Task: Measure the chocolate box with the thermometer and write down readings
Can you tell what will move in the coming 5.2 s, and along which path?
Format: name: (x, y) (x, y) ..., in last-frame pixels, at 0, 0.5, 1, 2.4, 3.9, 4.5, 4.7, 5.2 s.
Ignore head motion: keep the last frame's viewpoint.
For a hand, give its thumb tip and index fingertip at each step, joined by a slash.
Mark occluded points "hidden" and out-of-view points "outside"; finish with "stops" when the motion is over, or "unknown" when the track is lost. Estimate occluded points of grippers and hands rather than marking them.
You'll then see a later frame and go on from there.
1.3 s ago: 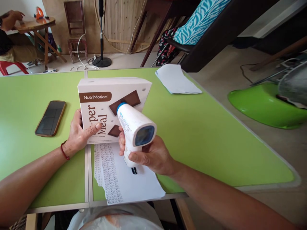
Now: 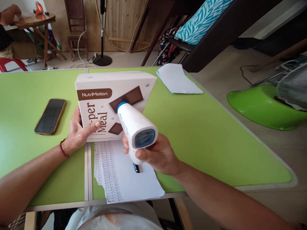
white NutriMotion chocolate box: (113, 107) (99, 94) (104, 97) stops
white and blue infrared thermometer: (136, 131) (140, 118) (147, 121) stops
black pen: (136, 167) (136, 167) (136, 167) (138, 141) (139, 141) (140, 140) stops
left hand: (101, 121)/(90, 110) (93, 112)/(81, 97) unknown
right hand: (134, 155)/(130, 144) (145, 126)/(135, 116) (129, 142)/(129, 138) (121, 136)/(124, 140) (121, 136)/(124, 140) stops

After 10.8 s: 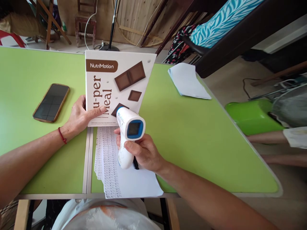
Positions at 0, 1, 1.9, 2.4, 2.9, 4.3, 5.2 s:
white NutriMotion chocolate box: (118, 88) (107, 74) stops
white and blue infrared thermometer: (129, 133) (150, 114) stops
black pen: (136, 164) (136, 164) (175, 134) (158, 131) (152, 131) stops
left hand: (106, 109)/(96, 101) (97, 105)/(68, 68) (119, 180)/(116, 143) (119, 176)/(117, 141) stops
right hand: (123, 143)/(125, 146) (156, 122)/(146, 114) (149, 125)/(136, 122) (128, 128)/(130, 129) (126, 127)/(128, 132) stops

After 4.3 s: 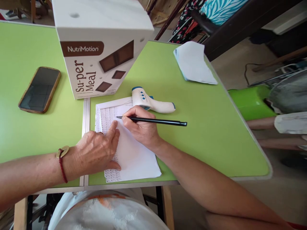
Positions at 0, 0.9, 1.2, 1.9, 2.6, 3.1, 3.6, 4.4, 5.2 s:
white NutriMotion chocolate box: (101, 51) (101, 51) (101, 51) (101, 51) (101, 51) (101, 51) (99, 54) (115, 68) (115, 69)
white and blue infrared thermometer: (150, 102) (150, 102) (150, 102) (150, 102) (150, 102) (150, 102) (144, 100) (130, 120) (129, 122)
black pen: (152, 121) (152, 120) (155, 118) (155, 119) (152, 127) (135, 154) stops
left hand: (116, 167)/(114, 132) (116, 167)/(114, 132) (116, 167)/(114, 132) (116, 167)/(114, 132) (116, 167)/(114, 132) (123, 149)/(111, 131) (94, 89)/(76, 62) (102, 96)/(94, 84) (101, 97)/(89, 84)
right hand: (124, 117)/(126, 122) (126, 117)/(127, 122) (128, 115)/(129, 121) (127, 115)/(129, 121) (129, 114)/(125, 114) (146, 113)/(133, 106) (143, 108)/(145, 96) (121, 137)/(120, 127) (122, 138)/(118, 134)

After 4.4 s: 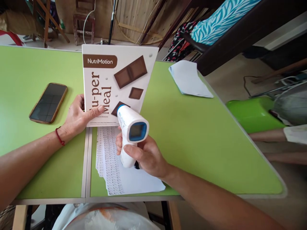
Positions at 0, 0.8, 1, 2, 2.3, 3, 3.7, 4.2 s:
white NutriMotion chocolate box: (117, 85) (117, 86) (117, 87) (104, 75) stops
white and blue infrared thermometer: (130, 132) (130, 134) (129, 134) (145, 112) (144, 113) (150, 115) stops
black pen: (137, 165) (137, 165) (137, 165) (137, 165) (137, 165) (139, 134) (155, 133) (151, 135)
left hand: (105, 109)/(98, 97) (105, 110)/(94, 98) (104, 113)/(96, 98) (93, 103)/(83, 83) (88, 100)/(69, 70) (118, 167)/(112, 147) stops
right hand: (123, 147)/(122, 138) (124, 149)/(120, 144) (124, 149)/(120, 144) (146, 121)/(142, 109) (152, 120)/(143, 108) (138, 129)/(134, 112) (126, 131)/(128, 132) (125, 129)/(128, 135)

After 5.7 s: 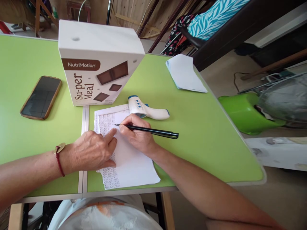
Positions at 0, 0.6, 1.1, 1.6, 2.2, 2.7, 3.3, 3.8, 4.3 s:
white NutriMotion chocolate box: (98, 65) (98, 65) (98, 65) (98, 65) (98, 65) (98, 65) (98, 65) (98, 65) (96, 71)
white and blue infrared thermometer: (145, 109) (145, 109) (145, 109) (145, 109) (145, 109) (145, 109) (145, 109) (141, 108) (143, 102)
black pen: (147, 130) (147, 129) (148, 129) (149, 128) (149, 128) (148, 128) (140, 140) (127, 141) (127, 141)
left hand: (113, 163)/(108, 143) (112, 163)/(107, 143) (113, 163)/(108, 143) (112, 162)/(108, 143) (112, 163)/(107, 143) (113, 163)/(108, 144) (113, 163)/(107, 142) (92, 96)/(56, 60) (92, 100)/(75, 78)
right hand: (122, 125)/(124, 130) (123, 124)/(126, 130) (123, 124)/(126, 129) (124, 123)/(127, 129) (124, 123)/(127, 129) (124, 124)/(126, 129) (133, 125)/(122, 124) (151, 115)/(146, 100) (144, 114)/(144, 100)

